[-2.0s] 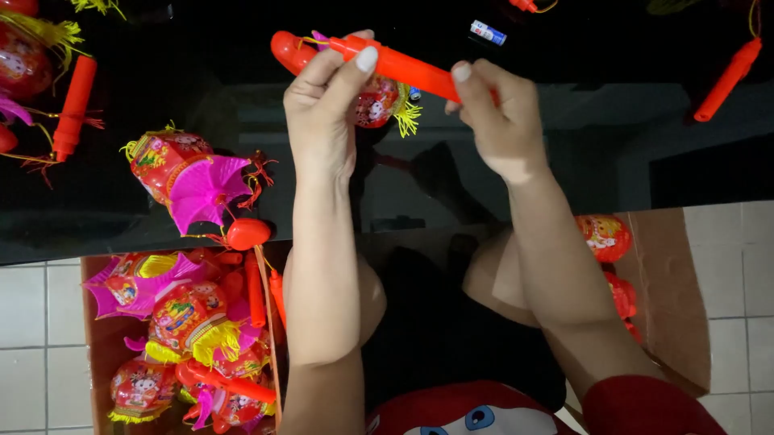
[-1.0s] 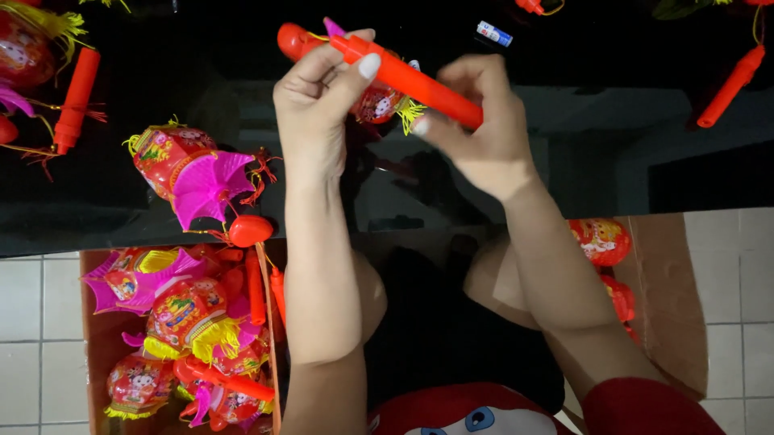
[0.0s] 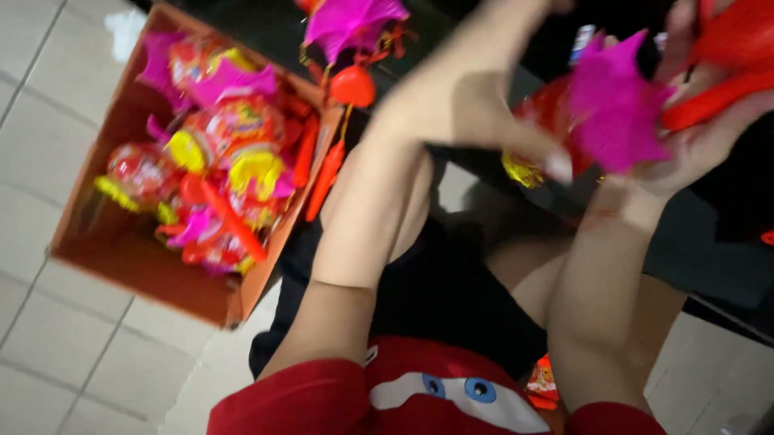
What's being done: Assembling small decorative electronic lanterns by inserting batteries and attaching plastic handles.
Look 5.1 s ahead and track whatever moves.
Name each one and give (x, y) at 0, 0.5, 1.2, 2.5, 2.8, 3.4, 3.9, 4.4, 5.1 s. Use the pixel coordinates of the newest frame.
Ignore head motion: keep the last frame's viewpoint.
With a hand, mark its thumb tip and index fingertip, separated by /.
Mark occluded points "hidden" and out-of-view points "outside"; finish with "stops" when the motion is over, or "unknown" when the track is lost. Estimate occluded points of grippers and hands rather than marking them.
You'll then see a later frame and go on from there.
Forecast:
red lantern with pink roof: (587, 118) (282, 170) (197, 253) (233, 247) stops
red lantern with pink roof: (351, 18) (351, 18) (351, 18) (697, 57) (688, 89) (712, 109) (758, 101) outside (743, 120)
red plastic lantern handle: (716, 101) (365, 127) (243, 220) stops
right hand: (765, 107)/(720, 12) (348, 122)/(346, 104) (305, 108)/(319, 113) outside outside outside outside outside outside

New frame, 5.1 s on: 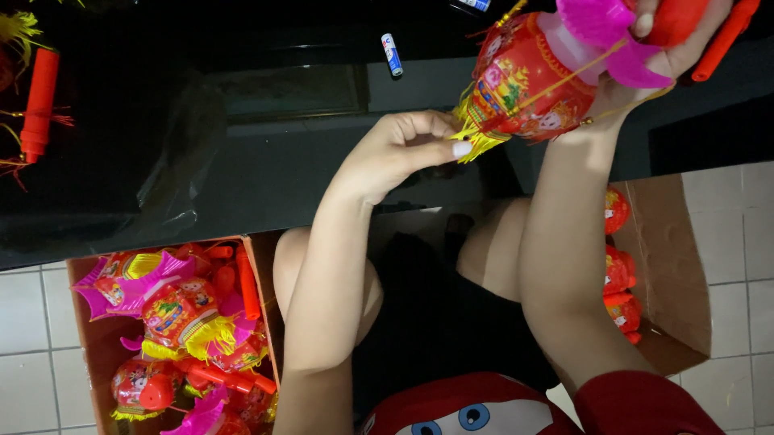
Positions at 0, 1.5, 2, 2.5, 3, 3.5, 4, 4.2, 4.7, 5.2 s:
red lantern with pink roof: (538, 75) (529, 70) (518, 66) (499, 72) (491, 83) (495, 106) (490, 152) (491, 149) (430, 93) (351, 68)
red plastic lantern handle: (469, 145) (469, 145) (469, 145) (469, 145) (469, 145) (469, 145) (469, 145) (469, 145) (469, 145) (511, 131)
left hand: (466, 153)/(464, 145) (417, 135)/(424, 128) (466, 131)/(452, 135) (401, 86)/(399, 78) (403, 95)/(398, 69) (402, 105)/(411, 107) (439, 121)/(443, 112) (402, 97)/(409, 81) (463, 138)/(410, 63) (373, 93)/(323, 42)
right hand: (617, 106)/(632, 80) (700, 29)/(632, 24) (676, 23)/outside (671, 12)/(612, 28) (662, 23)/(611, 43) (673, 16)/(606, 52) (622, 61)/(566, 55) (621, 51)/(571, 47) (565, 36)/(526, 39) (524, 86)/outside

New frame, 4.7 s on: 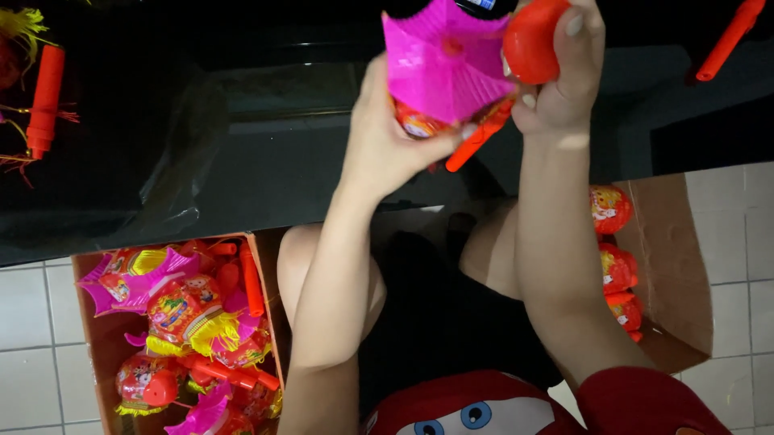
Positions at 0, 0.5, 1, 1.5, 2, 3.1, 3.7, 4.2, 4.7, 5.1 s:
red lantern with pink roof: (435, 87) (358, 63) (378, 80) (353, 78) (333, 75) (296, 80) (273, 117) (272, 129) stops
red plastic lantern handle: (479, 137) (516, 127) (494, 84) (505, 80) (489, 82) (474, 90) (436, 90) (420, 82) (404, 81) (405, 61)
left hand: (468, 133)/(416, 57) (378, 87)/(328, 36) (361, 108)/(349, 52) (313, 89)/(326, 48) (289, 84)/(296, 35) (225, 69)/(256, 46) (224, 98)/(213, 114) (383, 67)/(392, 52) (355, 69)/(358, 42) (332, 60)/(341, 38)
right hand: (572, 29)/(533, 32) (530, 81)/outside (484, 62)/(466, 20) (480, 60)/(448, 28) (451, 63)/outside (436, 78)/(419, 33) (417, 104)/(396, 31) (421, 100)/(397, 45) (442, 82)/(445, 125) (436, 78)/(441, 39)

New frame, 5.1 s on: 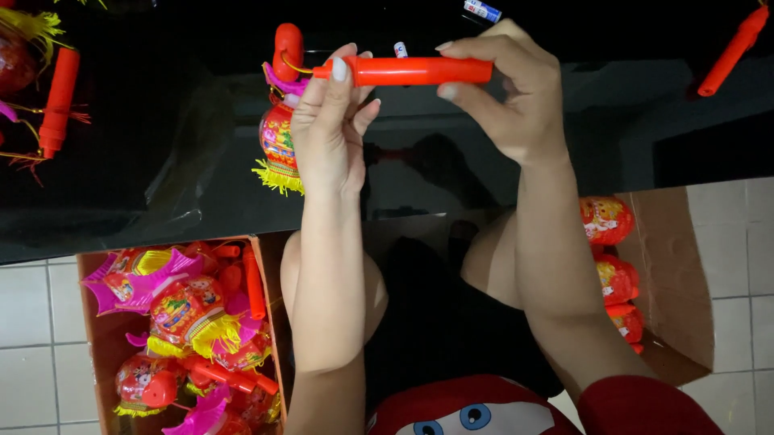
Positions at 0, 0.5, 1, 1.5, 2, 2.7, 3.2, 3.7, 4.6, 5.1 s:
red plastic lantern handle: (411, 71) (414, 73) (410, 77) (414, 74) (413, 72) (437, 31) (360, 67) (392, 88) (412, 103) (411, 113)
blue and white AA battery: (400, 50) (400, 50) (400, 50) (400, 50) (400, 50) (400, 50) (400, 50) (400, 50) (444, 56) (431, 71)
left hand: (340, 68)/(349, 47) (338, 72)/(347, 48) (337, 72)/(345, 49) (341, 74)/(347, 48) (336, 70)/(342, 47) (305, 66)/(312, 50) (365, 67)/(366, 56) (410, 95)/(390, 100) (431, 113)/(411, 110) (427, 121)/(408, 120)
right hand: (441, 88)/(447, 50) (456, 97)/(458, 54) (446, 105)/(447, 59) (449, 86)/(456, 61) (440, 85)/(455, 57) (469, 56)/(475, 26) (400, 113)/(395, 91) (412, 78)/(398, 25) (440, 67)/(458, 29) (445, 75)/(437, 40)

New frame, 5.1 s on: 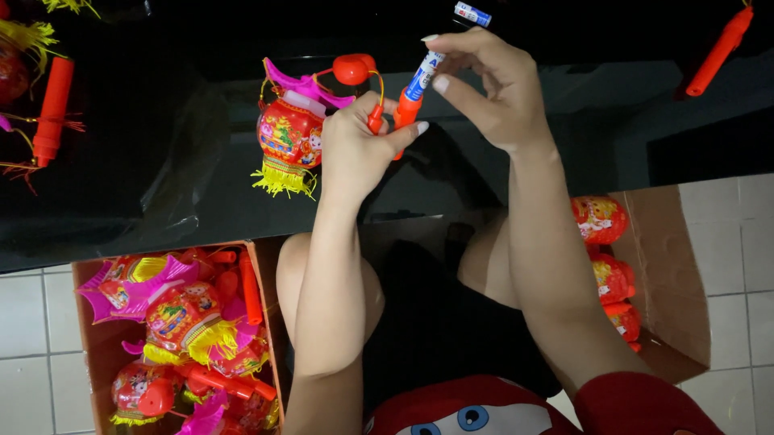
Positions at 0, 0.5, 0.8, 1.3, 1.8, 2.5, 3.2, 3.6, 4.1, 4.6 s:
red plastic lantern handle: (405, 117) (405, 116) (408, 113) (409, 113) (403, 115) (407, 121) (397, 109) (386, 66) (379, 102) (363, 92)
blue and white AA battery: (473, 14) (473, 14) (473, 14) (465, 25) (425, 65) (427, 87) (388, 77) (351, 33) (318, 86) hidden
left hand: (422, 125)/(403, 124) (417, 129)/(397, 126) (422, 128)/(375, 137) (427, 125)/(402, 128) (422, 121)/(382, 133) (417, 134)/(395, 137) (408, 110)/(391, 104) (313, 74)/(330, 46) (294, 66)/(311, 45) (307, 68)/(308, 50)
right hand: (439, 79)/(430, 45) (434, 73)/(431, 60) (432, 73)/(424, 50) (465, 28)/(466, 15) (430, 64)/(438, 35) (427, 85)/(429, 64) (406, 114)/(392, 90) (408, 93)/(385, 59) (382, 117)/(371, 87) (382, 107)/(375, 86)

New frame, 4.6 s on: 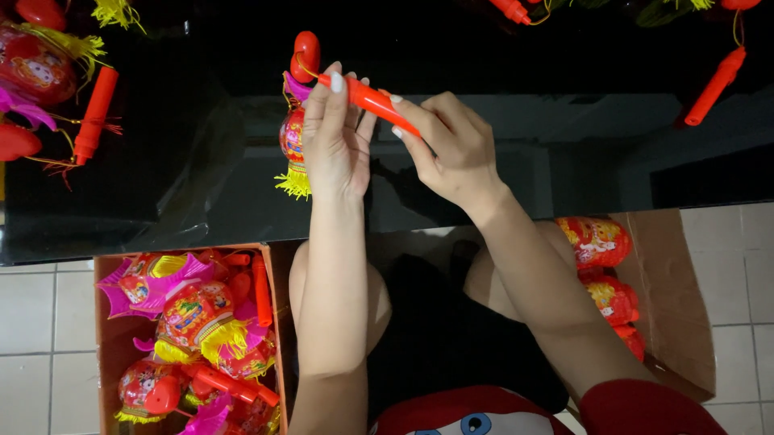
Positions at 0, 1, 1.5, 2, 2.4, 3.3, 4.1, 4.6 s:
red lantern with pink roof: (294, 137) (294, 137) (294, 137) (294, 137) (294, 137) (406, 114) (419, 100) (393, 84)
red plastic lantern handle: (385, 106) (400, 113) (408, 118) (405, 117) (402, 119) (469, 96) (516, 73) (478, 81)
left hand: (336, 83)/(337, 68) (365, 90)/(362, 65) (359, 91)/(358, 67) (365, 94)/(358, 73) (378, 105)/(375, 75) (399, 174)/(334, 72) (396, 102)/(392, 86) (370, 91)/(364, 69)
right hand: (401, 120)/(397, 101) (406, 128)/(406, 108) (391, 149)/(411, 114) (395, 141)/(411, 100) (407, 130)/(405, 116) (485, 90)/(445, 102) (542, 54)/(492, 81) (497, 70)/(457, 99)

